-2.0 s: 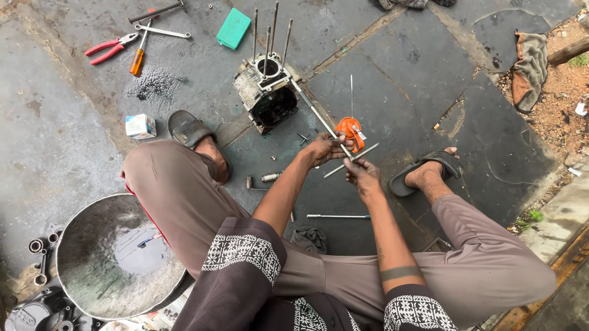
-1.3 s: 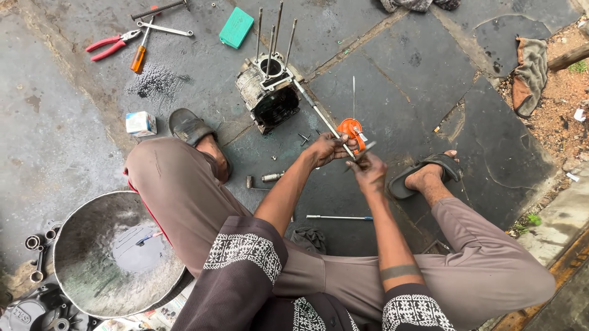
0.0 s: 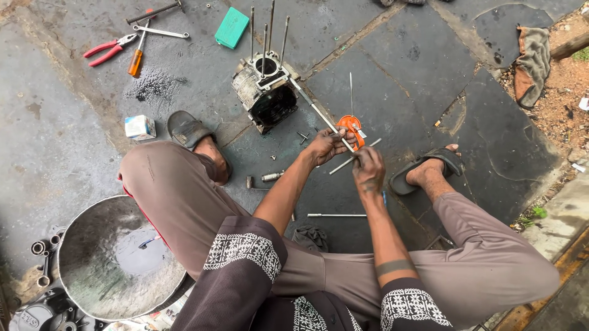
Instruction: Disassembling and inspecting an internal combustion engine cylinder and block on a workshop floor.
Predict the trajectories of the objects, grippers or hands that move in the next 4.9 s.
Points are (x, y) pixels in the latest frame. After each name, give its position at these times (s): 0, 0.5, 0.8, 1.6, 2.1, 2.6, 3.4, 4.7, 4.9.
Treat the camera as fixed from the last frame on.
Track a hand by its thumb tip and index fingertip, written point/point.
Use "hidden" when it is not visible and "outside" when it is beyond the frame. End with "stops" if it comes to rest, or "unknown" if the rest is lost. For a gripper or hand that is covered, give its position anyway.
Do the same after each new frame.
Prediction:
long silver T-handle socket wrench: (328, 124) (331, 125) (329, 124) (329, 127) (328, 127) (328, 128) (327, 129) (345, 174) (343, 180)
left hand: (344, 129)/(347, 130) (343, 129)/(346, 128) (341, 129)/(344, 127) (342, 138)/(344, 133) (344, 136)/(345, 131) (345, 139)/(347, 134) (344, 137)/(346, 133) (290, 87)/(296, 90) (293, 88)/(297, 88)
right hand: (357, 156)/(359, 153) (352, 157)/(358, 154) (360, 154)/(363, 153) (353, 160)/(358, 157) (354, 160)/(359, 157) (354, 162)/(360, 160) (359, 162)/(366, 158) (374, 185)/(359, 190) (366, 188)/(377, 199)

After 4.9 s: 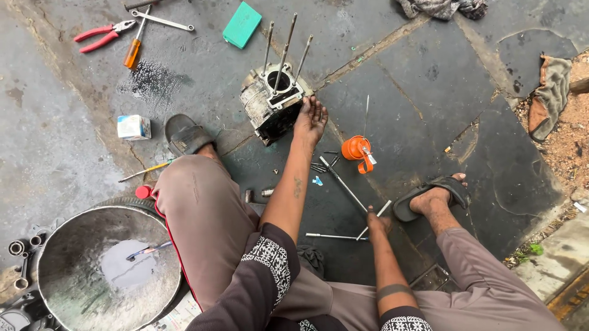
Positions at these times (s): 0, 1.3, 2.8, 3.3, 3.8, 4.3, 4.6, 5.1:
long silver T-handle socket wrench: (352, 195) (385, 216) (345, 198) (344, 198) (363, 203) (320, 191) stops
engine crankcase with long studs: (274, 105) (277, 126) (277, 126) (277, 126) (277, 126) (275, 120) (277, 123) (284, 145)
left hand: (304, 99)/(309, 99) (314, 184)/(310, 178) (320, 185)/(310, 173) (318, 179)/(309, 165) (336, 177)/(335, 165) (279, 137)/(248, 92) (281, 143)/(247, 95) (294, 171)/(271, 123)
right hand: (375, 205)/(385, 216) (335, 171)/(338, 171) (345, 213)/(355, 202) (349, 208)/(353, 200) (369, 199)/(376, 188) (284, 63)/(335, 52) (289, 51)/(319, 51) (311, 109)/(353, 88)

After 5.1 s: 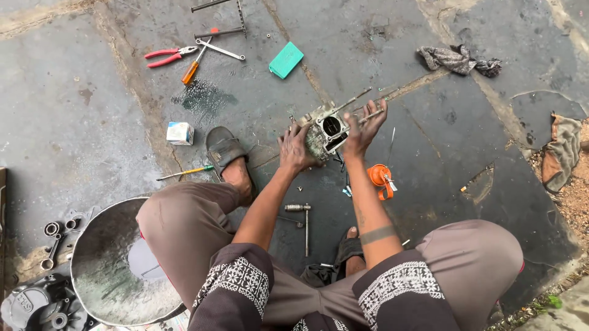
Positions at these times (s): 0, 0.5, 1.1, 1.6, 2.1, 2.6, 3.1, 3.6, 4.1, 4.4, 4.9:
engine crankcase with long studs: (324, 137) (319, 147) (309, 144) (287, 138) (278, 142) (279, 139) (278, 149) (276, 148) (276, 149) (281, 149) (284, 157)
bunch of engine bolts: (340, 161) (340, 161) (340, 161) (340, 161) (340, 161) (333, 150) (334, 158) (338, 170) (339, 163) (344, 160) (344, 160)
left hand: (322, 167)/(308, 122) (297, 140)/(277, 137) (280, 136)/(269, 140) (252, 134)/(248, 143) (252, 141)/(242, 144) (258, 140)/(248, 144) (253, 151)/(241, 153) (249, 151)/(241, 155) (250, 152)/(241, 154) (259, 148)/(250, 155) (266, 156)/(261, 155)
right hand: (347, 113)/(384, 101) (366, 132)/(385, 120) (381, 139)/(392, 123) (359, 123)/(357, 109) (340, 125)/(337, 130) (338, 160)/(337, 153) (334, 172)/(331, 159) (335, 185)/(352, 180) (329, 170)/(349, 169) (346, 137)/(357, 132) (332, 125)/(339, 112)

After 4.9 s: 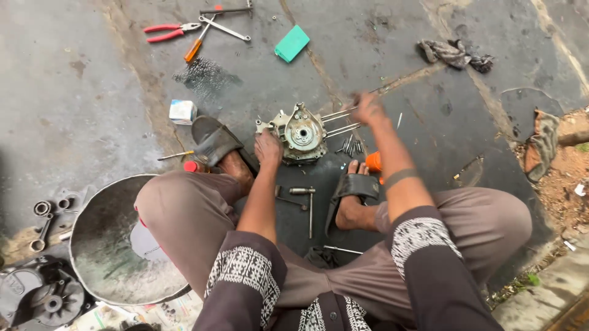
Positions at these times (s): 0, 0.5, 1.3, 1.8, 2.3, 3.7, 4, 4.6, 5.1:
left hand: (275, 134)/(269, 132) (274, 131)/(271, 130) (274, 123)/(269, 137) (281, 117)/(262, 123) (281, 114)/(253, 128) (281, 116)/(267, 121) (281, 117)/(263, 119) (282, 120)/(262, 122) (288, 120)/(260, 126)
right hand: (345, 106)/(352, 95) (322, 162)/(331, 128) (341, 141)/(336, 120) (338, 132)/(332, 118) (336, 145)/(331, 122) (368, 110)/(366, 122) (367, 110)/(368, 123) (362, 116)/(377, 119) (301, 192)/(305, 181)

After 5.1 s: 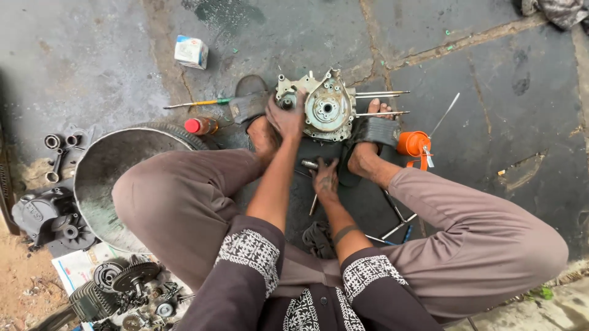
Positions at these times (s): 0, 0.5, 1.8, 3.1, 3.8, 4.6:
short steel socket wrench with sliding bar: (316, 173) (325, 190) (289, 90) (278, 92) (282, 100) (292, 104)
left hand: (304, 94)/(271, 96) (324, 131)/(300, 140) (322, 127)/(309, 136) (309, 128)/(307, 135) (311, 130)/(310, 134) (311, 128)/(308, 130)
right hand: (312, 170)/(318, 158) (321, 193)/(320, 183) (282, 108)/(280, 70) (272, 105)/(265, 90) (267, 102)/(272, 76) (282, 95)/(286, 93)

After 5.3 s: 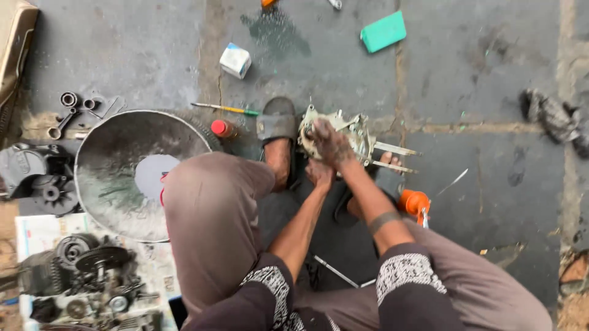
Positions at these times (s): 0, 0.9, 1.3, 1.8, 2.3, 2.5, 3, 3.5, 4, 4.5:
engine crankcase with long studs: (336, 138) (333, 158) (341, 144) (340, 149) (346, 148) (346, 147) (343, 148) (341, 146) (340, 145) (337, 147)
short steel socket wrench with sliding bar: (322, 131) (336, 146) (327, 205) (330, 206) (322, 213) (322, 211) (335, 207) (329, 200) (330, 203) (328, 192)
left hand: (321, 162)/(317, 164) (324, 180)/(320, 183) (342, 158)/(327, 166) (337, 164)/(323, 168) (342, 166)/(322, 170) (341, 165)/(323, 170) (339, 163)/(322, 172) (337, 161)/(318, 166) (337, 162)/(327, 163) (333, 163)/(322, 163)
right hand: (307, 144)/(316, 128) (324, 154)/(339, 128) (341, 195)/(333, 196) (347, 198)/(340, 197) (340, 209)/(341, 208) (340, 210)/(338, 207) (348, 201)/(345, 202) (348, 190)/(340, 191) (352, 192)/(343, 193) (343, 197)/(343, 198)

